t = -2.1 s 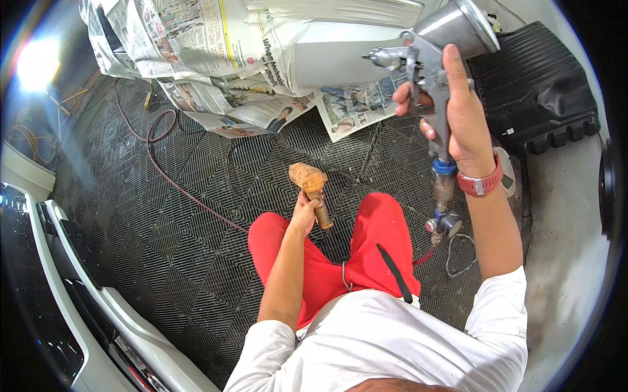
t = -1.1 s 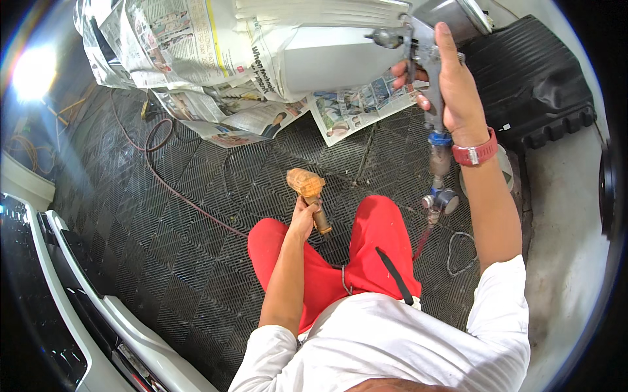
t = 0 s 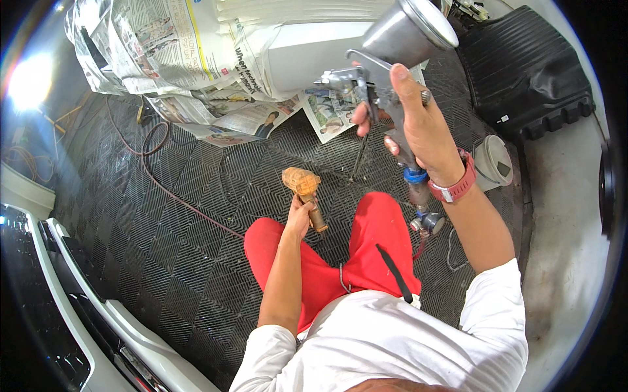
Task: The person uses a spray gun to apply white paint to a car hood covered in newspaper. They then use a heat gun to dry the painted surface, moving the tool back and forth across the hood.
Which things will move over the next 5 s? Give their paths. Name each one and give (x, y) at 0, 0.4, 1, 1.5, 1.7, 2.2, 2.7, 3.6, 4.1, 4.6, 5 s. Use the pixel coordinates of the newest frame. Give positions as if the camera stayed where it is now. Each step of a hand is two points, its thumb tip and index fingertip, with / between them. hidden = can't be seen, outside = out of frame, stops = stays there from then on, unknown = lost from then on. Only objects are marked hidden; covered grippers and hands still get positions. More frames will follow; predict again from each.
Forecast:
metal paint spray gun: (385, 83) (453, 83) (415, 103) (412, 113) (407, 122) (361, 127) (442, 99) (446, 91) (467, 78) (460, 68) (491, 32)
orange heat gun: (303, 186) (304, 187) (304, 188) (303, 191) (303, 191) (305, 194) (306, 195) (307, 197) (315, 194) (320, 201) (262, 227)
left hand: (314, 207)/(311, 189) (314, 208)/(310, 191) (314, 209)/(311, 192) (312, 212)/(309, 195) (313, 212)/(310, 195) (314, 216)/(311, 198) (314, 218)/(311, 198) (313, 219)/(312, 201) (322, 217)/(321, 197) (336, 223)/(329, 205) (297, 246)/(274, 240)
right hand: (399, 63)/(359, 77) (467, 77)/(438, 85) (422, 107)/(397, 100) (406, 126)/(400, 107) (399, 137)/(397, 116) (353, 146)/(353, 130) (441, 100)/(428, 98) (454, 85)/(431, 89) (476, 78)/(453, 75) (473, 69)/(448, 69) (496, 31)/(478, 38)

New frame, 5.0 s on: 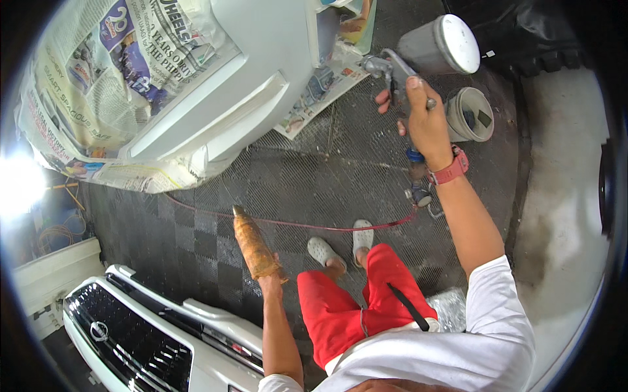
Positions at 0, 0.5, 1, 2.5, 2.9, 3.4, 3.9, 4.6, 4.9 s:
metal paint spray gun: (404, 71) (389, 77) (378, 99) outside (330, 82) (170, 158) (176, 163) (177, 205) (191, 197)
orange heat gun: (255, 248) (279, 309) (283, 316) (284, 323) (271, 318) (221, 313) (207, 309) (219, 313) (222, 319)
left hand: (276, 256)/(265, 250) (285, 327)/(270, 315) (286, 335)/(272, 323) (291, 341)/(276, 330) (279, 336)/(262, 323) (232, 330)/(223, 320) (214, 323)/(210, 314) (226, 329)/(222, 320) (230, 334)/(226, 324)
right hand: (407, 77)/(386, 81) (392, 84)/(367, 95) (390, 109)/(355, 120) outside/(395, 7) (331, 93)/(306, 117) (148, 173)/(175, 173) (157, 178)/(183, 170) (169, 232)/(174, 205) (185, 222)/(189, 197)

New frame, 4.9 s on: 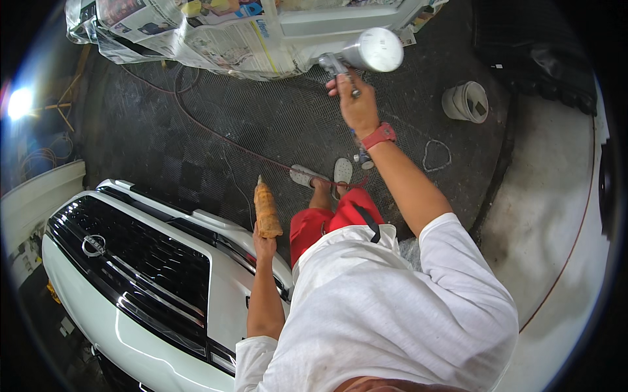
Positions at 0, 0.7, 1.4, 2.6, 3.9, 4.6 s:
metal paint spray gun: (348, 64) (343, 75) (421, 62) (338, 59) (414, 23) (403, 26)
orange heat gun: (266, 210) (276, 213) (286, 210) (284, 206) (154, 182) (146, 156)
left hand: (274, 225)/(267, 217) (281, 231)/(273, 222) (291, 229)/(283, 217) (292, 224)/(284, 214) (166, 188)/(165, 187) (158, 161)/(154, 161)
right hand: (339, 77)/(335, 66) (334, 87)/(333, 71) (412, 66)/(410, 61) (332, 75)/(329, 62) (402, 22)/(400, 34) (383, 18)/(385, 28)

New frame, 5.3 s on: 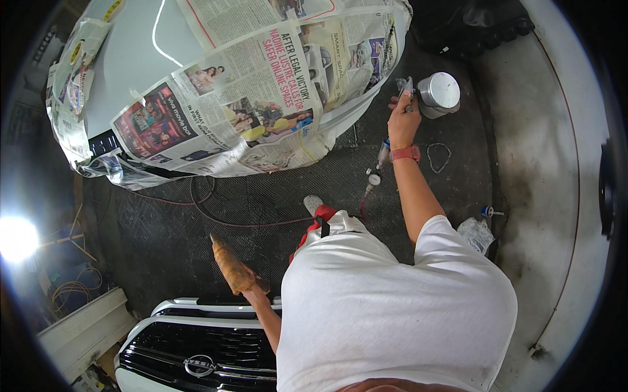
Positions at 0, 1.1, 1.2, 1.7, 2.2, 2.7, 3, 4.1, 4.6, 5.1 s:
metal paint spray gun: (416, 95) (420, 85) (419, 97) (345, 176) (314, 183) (323, 204) (371, 212) (408, 191) (412, 175) (397, 182)
orange heat gun: (233, 268) (236, 270) (234, 264) (172, 290) (148, 262) (207, 241) (293, 224) (393, 167) (380, 175) (307, 204)
left hand: (246, 271)/(239, 270) (253, 273)/(247, 271) (251, 272)/(246, 271) (188, 286)/(186, 281) (161, 268)/(163, 263) (201, 268)/(202, 245) (270, 241)/(275, 209) (376, 191)/(372, 166) (368, 196)/(360, 176) (307, 227)/(297, 205)
right hand: (405, 90)/(401, 91) (411, 79)/(400, 84) (406, 88)/(400, 92) (347, 190)/(339, 176) (310, 198)/(312, 184) (310, 216)/(319, 202) (355, 217)/(363, 204) (397, 197)/(401, 191) (400, 185)/(403, 178) (383, 191)/(387, 186)

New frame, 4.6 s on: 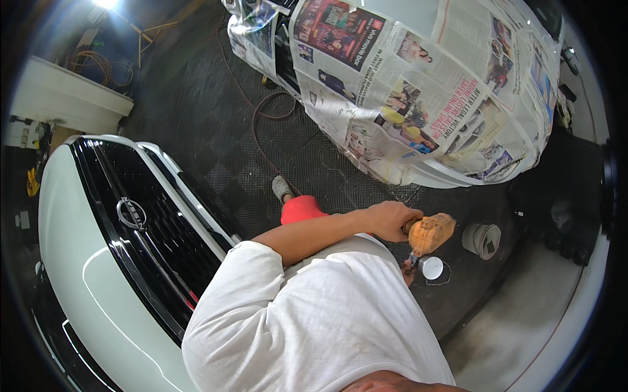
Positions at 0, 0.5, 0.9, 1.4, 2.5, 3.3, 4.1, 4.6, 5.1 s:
metal paint spray gun: (421, 264) (413, 255) (386, 237) (305, 153) (236, 69) (186, 32) (190, 15) outside outside
orange heat gun: (431, 233) (369, 198) (274, 149) (162, 66) outside (192, 5) (182, 3) outside (180, 6)
left hand: (409, 237)/(417, 220) (351, 212)/(360, 191) (261, 165)/(271, 144) (166, 81)/(166, 77) (179, 4)/(180, 4) (183, 12)/(191, 6) (174, 11)/(177, 9) (180, 0)/outside (167, 11)/(173, 11)
right hand: (408, 261)/(412, 259) (399, 250)/(403, 250) (367, 233)/(379, 233) (288, 159)/(304, 155) (223, 69)/(233, 77) (176, 36)/(185, 33) (178, 18)/(188, 18) outside outside

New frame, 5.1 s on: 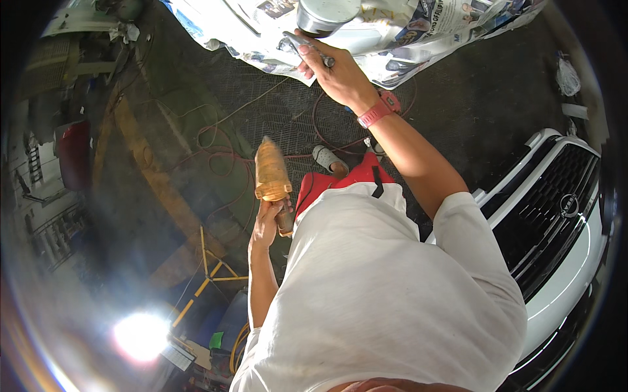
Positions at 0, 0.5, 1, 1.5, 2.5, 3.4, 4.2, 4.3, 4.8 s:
metal paint spray gun: (314, 34) (306, 32) (302, 32) (297, 33) (289, 27) (294, 30) (288, 25) (293, 29) (319, 35)
orange heat gun: (272, 174) (253, 219) (266, 254) (264, 243) (265, 241) (267, 238) (262, 231) (261, 230) (258, 218)
left hand: (281, 204)/(282, 190) (264, 229)/(268, 223) (274, 255)/(277, 252) (274, 248)/(276, 243) (276, 247)/(278, 242) (277, 243)/(280, 240) (272, 236)/(276, 233) (271, 233)/(276, 232) (266, 225)/(271, 223)
right hand: (299, 51)/(296, 37) (292, 47)/(289, 41) (289, 51)/(288, 37) (282, 52)/(284, 41) (274, 42)/(275, 32) (276, 45)/(282, 34) (277, 24)/(276, 38) (280, 28)/(281, 40) (307, 32)/(309, 48)

